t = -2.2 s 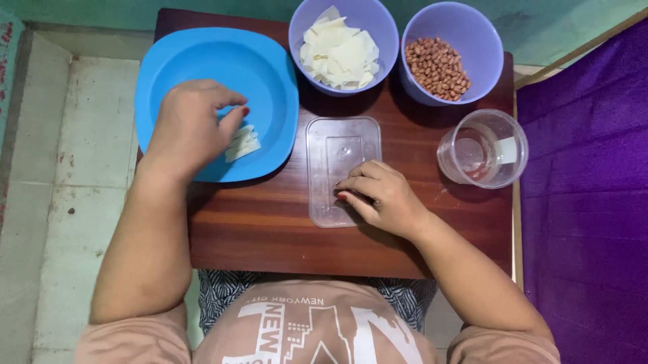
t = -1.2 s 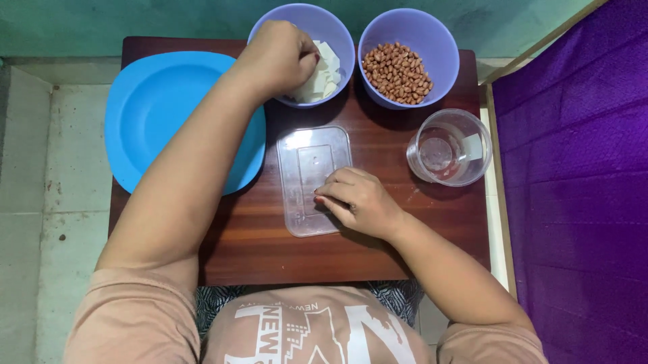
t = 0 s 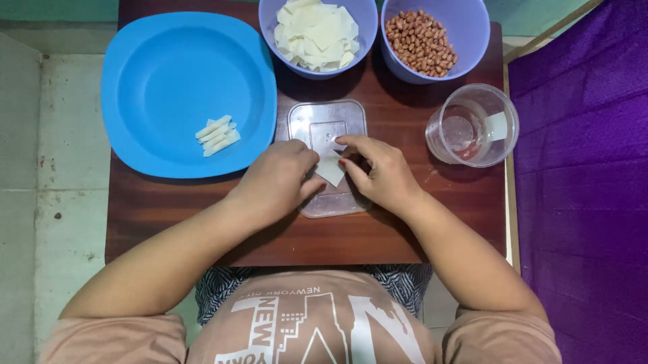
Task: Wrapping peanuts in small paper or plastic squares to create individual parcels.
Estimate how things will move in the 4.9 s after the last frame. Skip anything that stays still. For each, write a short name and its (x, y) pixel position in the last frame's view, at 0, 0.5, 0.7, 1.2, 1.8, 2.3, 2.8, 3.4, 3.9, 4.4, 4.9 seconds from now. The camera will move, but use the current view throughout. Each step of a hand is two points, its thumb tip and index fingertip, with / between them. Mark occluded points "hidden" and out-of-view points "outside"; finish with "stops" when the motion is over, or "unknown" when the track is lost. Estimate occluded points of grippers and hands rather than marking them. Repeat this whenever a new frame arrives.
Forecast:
reddish-brown peanut: hidden hidden hidden hidden hidden (365, 145) (338, 178) hidden hidden hidden hidden
left hand: (318, 180)/(315, 162) (322, 185)/(315, 170) (321, 186)/(316, 172) (329, 198)/(327, 175) (329, 197)/(328, 175) (327, 191)/(330, 167) (331, 186)/(329, 170) (334, 184)/(328, 179) (332, 184)/(329, 177) (329, 180)/(327, 176) (330, 186)/(328, 178)
right hand: (345, 159)/(337, 140) (350, 158)/(343, 149) (350, 164)/(345, 151) (461, 78)/(456, 60) (412, 30)/(408, 20) (371, 142)/(367, 139) (343, 178)/(339, 176) (340, 182)/(338, 182) stops

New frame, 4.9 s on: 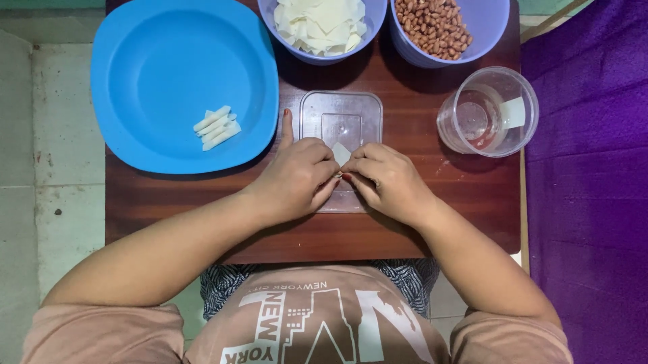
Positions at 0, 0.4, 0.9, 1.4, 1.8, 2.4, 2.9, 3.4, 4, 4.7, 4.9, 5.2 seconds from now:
left hand: (334, 177)/(333, 169) (336, 173)/(333, 170) (335, 173)/(333, 168) (335, 172)/(338, 172) (339, 171)/(336, 170) (342, 166)/(334, 168) (344, 175)/(339, 176) (339, 174)/(337, 169) (341, 171)/(337, 167) (340, 169)/(340, 161) stops
right hand: (346, 173)/(346, 169) (348, 176)/(347, 170) (345, 176)/(346, 172) (348, 179)/(347, 170) (346, 177)/(347, 171) (349, 172)/(348, 171) (348, 173)/(350, 171) (354, 170)/(348, 161) (361, 167)/(347, 155) (350, 174)/(350, 168) stops

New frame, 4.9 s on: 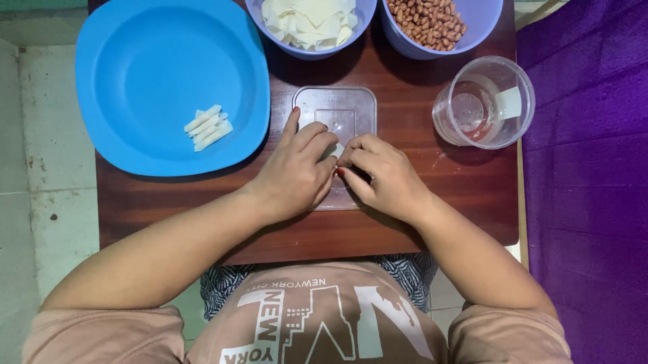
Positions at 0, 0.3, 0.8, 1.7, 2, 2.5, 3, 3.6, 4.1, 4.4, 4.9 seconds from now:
right hand: (342, 167)/(343, 164) (344, 167)/(342, 164) (345, 169)/(343, 161) (358, 163)/(342, 156) (346, 169)/(340, 159) (346, 165)/(345, 161) (345, 167)/(343, 158) (347, 163)/(344, 157) (346, 161)/(345, 157) stops

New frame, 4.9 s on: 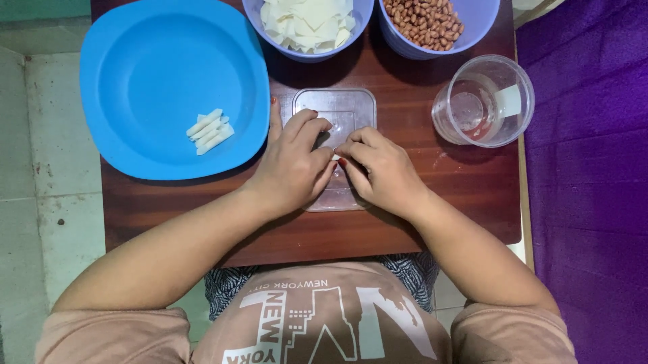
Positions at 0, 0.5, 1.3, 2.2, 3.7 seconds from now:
small white wrapper square: (335, 157) (345, 152) (335, 128) (335, 121) (194, 99)
left hand: (333, 158)/(328, 152) (334, 155)/(330, 155) (320, 137)/(320, 143) (320, 137)/(329, 120) (182, 109)/(184, 100)
right hand: (345, 159)/(339, 153) (366, 144)/(352, 131) (333, 143)/(326, 119) (329, 135)/(328, 123) (328, 137)/(326, 130)

